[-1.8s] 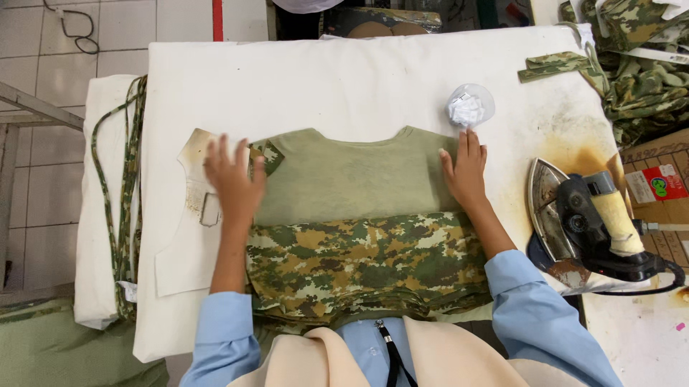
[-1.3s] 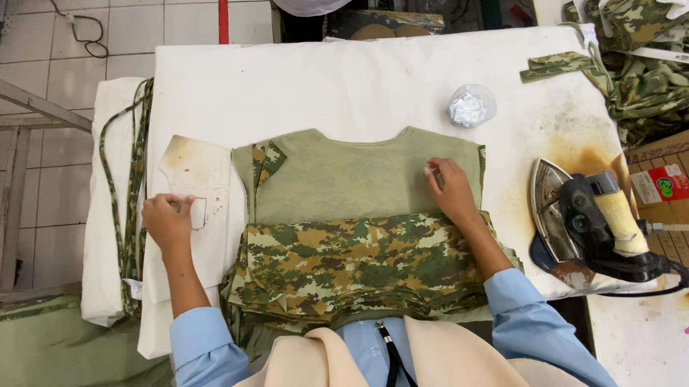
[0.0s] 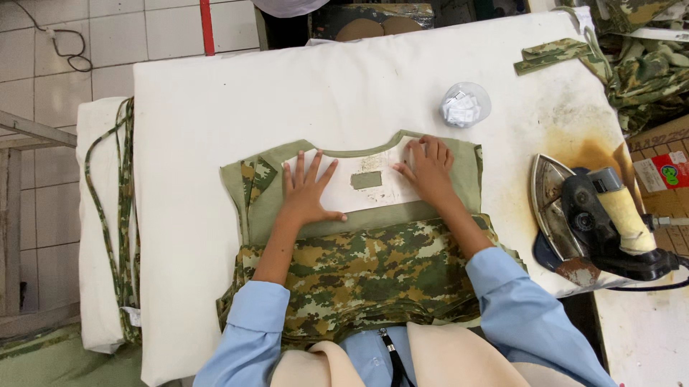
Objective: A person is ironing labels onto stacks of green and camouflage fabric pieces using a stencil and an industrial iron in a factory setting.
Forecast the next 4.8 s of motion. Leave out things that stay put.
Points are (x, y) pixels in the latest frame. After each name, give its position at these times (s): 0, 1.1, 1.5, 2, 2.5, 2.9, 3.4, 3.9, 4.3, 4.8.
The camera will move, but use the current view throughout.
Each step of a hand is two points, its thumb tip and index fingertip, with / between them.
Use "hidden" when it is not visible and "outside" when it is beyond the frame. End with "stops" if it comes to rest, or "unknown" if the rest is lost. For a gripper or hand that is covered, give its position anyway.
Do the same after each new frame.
small white printed label: hidden hidden hidden hidden hidden hidden hidden hidden (465, 99) (426, 123)
left hand: (347, 220)/(337, 162) (335, 220)/(318, 164) (338, 212)/(318, 163) (337, 212)/(318, 164) (337, 212)/(317, 163) (335, 212)/(317, 162) (344, 205)/(327, 162) stops
right hand: (393, 165)/(410, 148) (394, 180)/(408, 153) (395, 178)/(409, 152) (397, 176)/(409, 151) (396, 179)/(409, 152) (395, 180)/(410, 153) (395, 178)/(409, 154) (463, 115)/(463, 102) (471, 98)/(470, 96) (438, 126)/(437, 121)

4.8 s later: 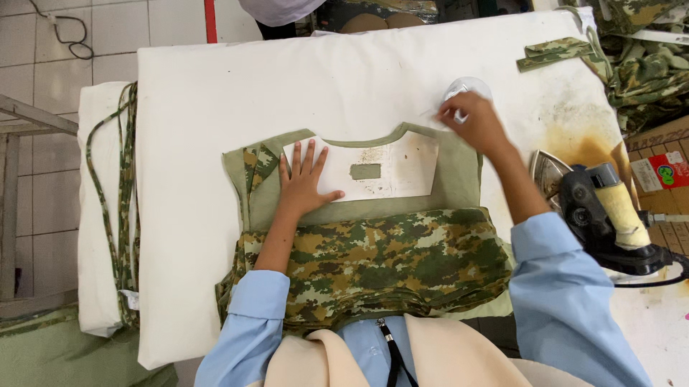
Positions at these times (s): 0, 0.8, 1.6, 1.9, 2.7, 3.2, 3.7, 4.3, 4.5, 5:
industrial steam iron: (601, 215) (601, 215) (601, 215) (601, 215) (591, 219) (464, 176) (406, 170) (539, 189) (600, 217) (599, 225)
small white printed label: (430, 116) (362, 170) stops
right hand: (440, 120)/(440, 114) (377, 186)/(363, 175) (379, 189)/(364, 178) (381, 188)/(365, 178) (588, 188)/(612, 159) (448, 170)/(472, 148) (378, 177)/(390, 151) (538, 158)/(553, 156) (584, 183)/(613, 169) (631, 185)/(648, 189)

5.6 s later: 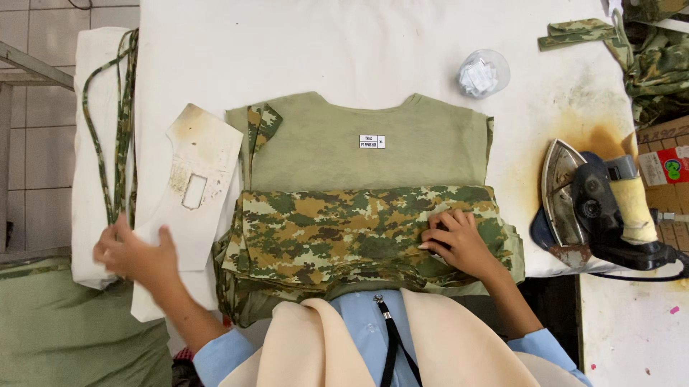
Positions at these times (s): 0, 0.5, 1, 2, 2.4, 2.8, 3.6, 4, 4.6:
white cardboard stencil: (194, 189) (194, 189) (194, 189) (194, 189) (189, 189) (156, 193) (363, 142) stops
green and camouflage fabric piece: (366, 236) (368, 234) (366, 149) stops
left hand: (161, 230)/(122, 217) (347, 245)/(359, 231) (268, 115)/(269, 110) (289, 125)/(264, 100) (199, 175)/(145, 174) (156, 179)/(130, 178) (349, 172)/(354, 120) (331, 180)/(319, 115) (328, 179)/(324, 121)
right hand: (419, 240)/(425, 239) (444, 247)/(450, 239) (475, 119)/(473, 113) (436, 131)/(456, 106) (419, 133)/(429, 110) (418, 132)/(422, 117) (415, 126)/(426, 108) (400, 138)/(416, 117) (391, 146)/(419, 115)

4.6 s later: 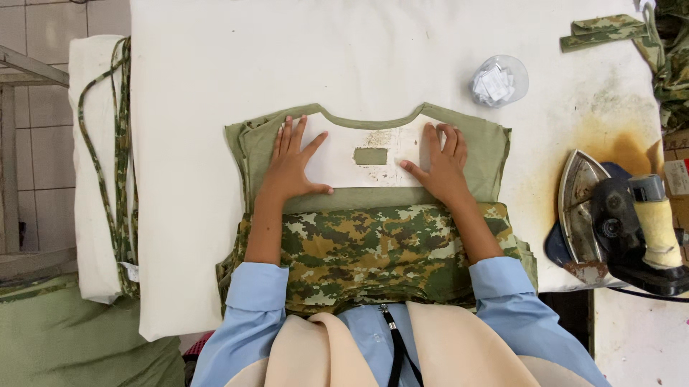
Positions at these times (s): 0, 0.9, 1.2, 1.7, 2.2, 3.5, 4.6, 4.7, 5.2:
small white printed label: hidden hidden hidden hidden hidden (509, 77) (378, 142) (376, 148) (370, 155)
left hand: (333, 196)/(327, 135) (334, 198)/(330, 137) (338, 188)/(331, 138) stops
right hand: (399, 161)/(428, 126) (403, 158)/(429, 126) (405, 158)/(430, 126) (405, 160)/(428, 128) (406, 160)/(428, 128) (518, 72)/(518, 67) (390, 169)/(374, 151) (390, 170)/(373, 158) (395, 177)/(374, 166)

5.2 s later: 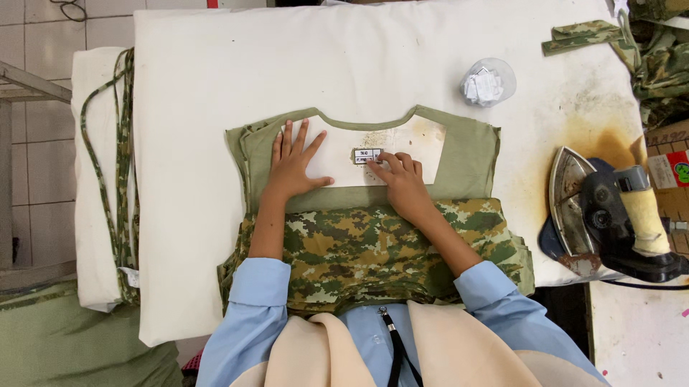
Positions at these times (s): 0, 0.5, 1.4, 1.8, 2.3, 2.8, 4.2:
industrial steam iron: (614, 217) (614, 217) (614, 217) (615, 217) (584, 200) (407, 158) (610, 218)
left hand: (334, 184)/(325, 134) (334, 184)/(325, 134) (334, 183)/(325, 134) (334, 181)/(325, 132) (334, 181)/(324, 132) (334, 185)/(324, 134) (305, 134)/(311, 126)
right hand: (392, 176)/(371, 166) (393, 175)/(372, 164) (406, 173)/(386, 159) (606, 181)/(654, 165) (573, 168)/(595, 157) (375, 168)/(389, 138) (606, 176)/(640, 168)

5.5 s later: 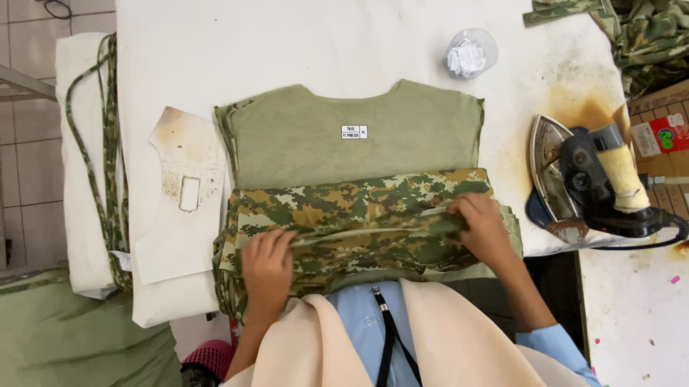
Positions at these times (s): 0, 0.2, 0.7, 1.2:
green and camouflage fabric piece: (366, 228) (366, 191) (356, 145) (354, 143)
left hand: (286, 246)/(293, 234) (244, 200)/(246, 197) (270, 111)/(274, 104) (325, 137)/(323, 106)
right hand: (463, 228)/(453, 214) (503, 161)/(493, 154) (451, 106)/(446, 92) (382, 126)/(403, 97)

